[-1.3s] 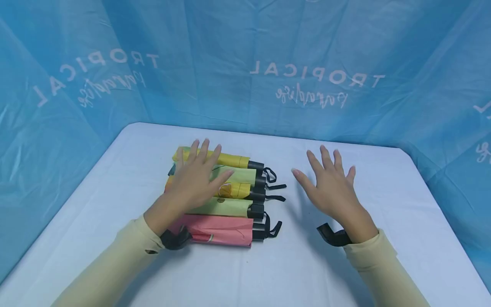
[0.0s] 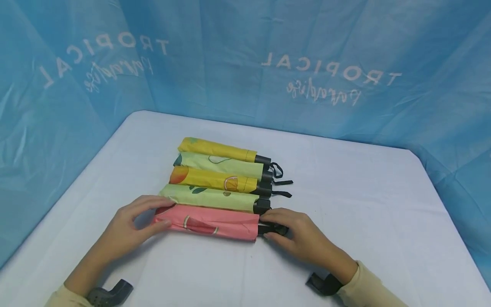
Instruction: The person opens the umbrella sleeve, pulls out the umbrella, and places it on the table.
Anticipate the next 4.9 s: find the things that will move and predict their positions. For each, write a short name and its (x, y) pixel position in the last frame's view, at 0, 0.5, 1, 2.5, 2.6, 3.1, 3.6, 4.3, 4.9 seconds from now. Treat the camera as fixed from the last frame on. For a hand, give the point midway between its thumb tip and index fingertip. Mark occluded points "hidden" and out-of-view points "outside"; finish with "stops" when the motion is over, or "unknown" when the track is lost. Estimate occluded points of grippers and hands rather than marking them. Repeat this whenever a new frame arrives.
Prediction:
black and pink folded umbrella: (266, 227) (266, 229) (266, 229) (268, 230) (269, 229) (275, 232) (282, 234) (288, 235) (294, 237)
right hand: (257, 227) (255, 230) (255, 230) (261, 230) (264, 230) (273, 233) (287, 236) (299, 236) (311, 238)

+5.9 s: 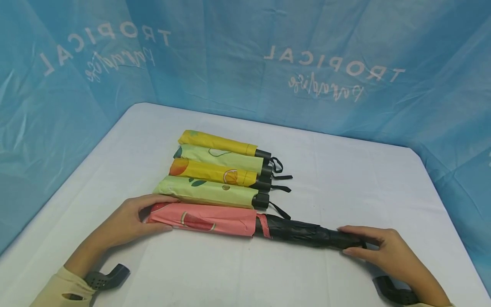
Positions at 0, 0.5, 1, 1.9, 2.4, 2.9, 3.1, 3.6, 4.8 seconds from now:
black and pink folded umbrella: (305, 234) (313, 235) (323, 237) (308, 235) stops
left hand: (170, 212) (170, 211) (171, 212) (158, 175) (180, 178) (182, 183) (182, 187) (181, 193) (181, 194)
right hand: (336, 238) (351, 239) (363, 240) (330, 195) (254, 194) (254, 200) (253, 201) (253, 202) (256, 203)

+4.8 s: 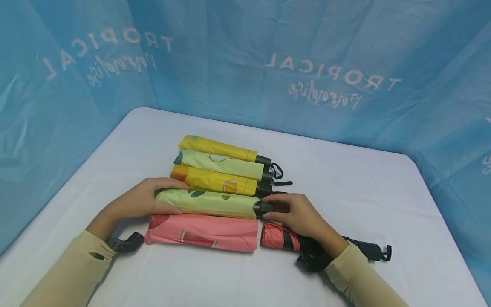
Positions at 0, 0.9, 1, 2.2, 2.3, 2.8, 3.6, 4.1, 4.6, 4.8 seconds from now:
light green avocado umbrella sleeve: (208, 203) (208, 204) (209, 204) (213, 206) (213, 206) (215, 205) stops
black and pink folded umbrella: (264, 209) (268, 209) (269, 209) (275, 210) (275, 210) (277, 211) (282, 211) (286, 211) (289, 211) (292, 211)
right hand: (257, 210) (264, 208) (264, 208) (270, 209) (270, 209) (272, 211) (278, 211) (286, 211) (292, 211) (299, 212)

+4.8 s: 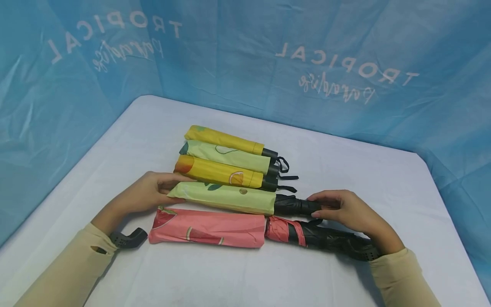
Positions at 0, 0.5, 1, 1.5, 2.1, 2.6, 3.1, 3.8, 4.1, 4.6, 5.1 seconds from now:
light green avocado umbrella sleeve: (222, 197) (222, 197) (223, 197) (223, 197) (223, 197) (216, 197) (210, 196) stops
black and pink folded umbrella: (297, 206) (299, 207) (309, 211) (314, 212) (319, 215) (321, 214) (323, 215) (317, 217) stops
left hand: (184, 193) (184, 193) (184, 192) (184, 192) (185, 192) (178, 191) (171, 188) (161, 154) (189, 152) (192, 158) (195, 167)
right hand: (304, 207) (308, 208) (324, 213) (337, 215) (348, 217) (357, 219) (361, 220) (346, 193) (289, 181) (261, 180) (259, 184)

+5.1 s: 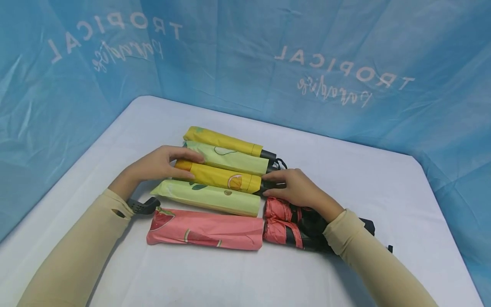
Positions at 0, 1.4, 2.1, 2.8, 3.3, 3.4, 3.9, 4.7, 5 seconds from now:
black and yellow folded umbrella: (268, 186) (271, 188) (274, 189) (275, 189) (278, 190) (278, 190) (281, 186) (289, 188) (291, 188)
right hand: (257, 185) (265, 188) (272, 190) (272, 190) (278, 190) (278, 190) (282, 187) (300, 190) (304, 192)

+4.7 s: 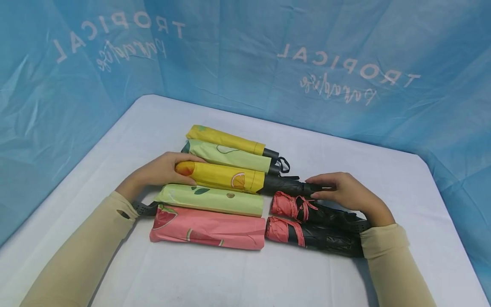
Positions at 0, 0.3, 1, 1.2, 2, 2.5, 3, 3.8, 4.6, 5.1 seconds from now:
black and yellow folded umbrella: (292, 187) (294, 187) (297, 190) (299, 192) (306, 194) (309, 194) (313, 192) (322, 196) (316, 195) (316, 195)
left hand: (197, 174) (197, 174) (197, 174) (197, 174) (197, 174) (197, 173) (197, 173) (196, 174) (191, 140) (195, 148)
right hand: (303, 189) (307, 191) (314, 197) (317, 198) (332, 200) (338, 202) (341, 198) (357, 205) (298, 160) (262, 168)

